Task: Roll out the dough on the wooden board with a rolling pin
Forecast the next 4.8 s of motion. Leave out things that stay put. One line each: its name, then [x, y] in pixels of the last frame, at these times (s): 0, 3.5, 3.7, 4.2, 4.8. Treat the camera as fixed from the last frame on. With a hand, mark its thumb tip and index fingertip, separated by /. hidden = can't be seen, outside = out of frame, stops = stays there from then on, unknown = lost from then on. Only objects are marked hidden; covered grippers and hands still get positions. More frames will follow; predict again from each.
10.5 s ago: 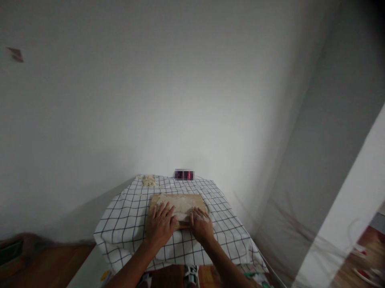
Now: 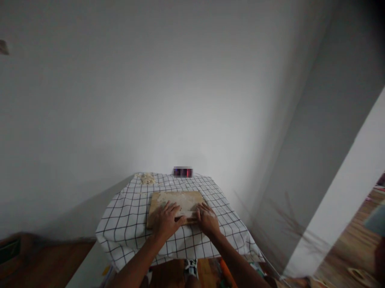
wooden rolling pin: [188, 219] hidden hidden [185, 207] [184, 211]

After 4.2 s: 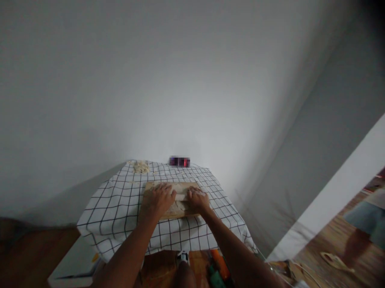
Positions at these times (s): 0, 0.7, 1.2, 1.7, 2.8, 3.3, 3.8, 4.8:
wooden rolling pin: [180, 198] [179, 202] [179, 195] [178, 190] [177, 184] [177, 185] [177, 188] [179, 195]
left hand: [173, 190]/[173, 189] [172, 193]/[173, 192] [172, 190]/[173, 189] [172, 184]/[171, 186] [176, 172]/[172, 176] [175, 176]/[173, 178] [175, 179]/[173, 181] [177, 193]/[179, 191]
right hand: [189, 194]/[187, 195] [189, 203]/[187, 199] [188, 188]/[186, 186] [183, 179]/[184, 181] [179, 174]/[179, 176] [179, 176]/[178, 178] [180, 180]/[180, 182] [184, 192]/[181, 193]

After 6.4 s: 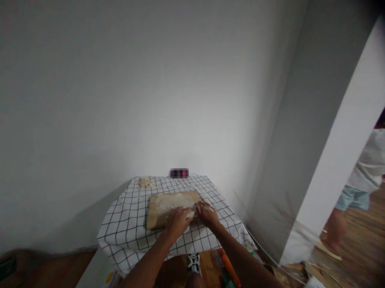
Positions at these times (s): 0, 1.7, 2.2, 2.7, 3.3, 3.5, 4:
wooden rolling pin: [190, 214] [187, 199] [187, 200] [187, 205] [189, 209] stops
left hand: [189, 217]/[191, 212] [185, 187]/[185, 192] [185, 193]/[183, 194] [188, 199]/[187, 199] [190, 207]/[190, 203] [190, 213]/[192, 206] [191, 216]/[192, 210]
right hand: [198, 211]/[194, 208] [191, 184]/[191, 185] unknown

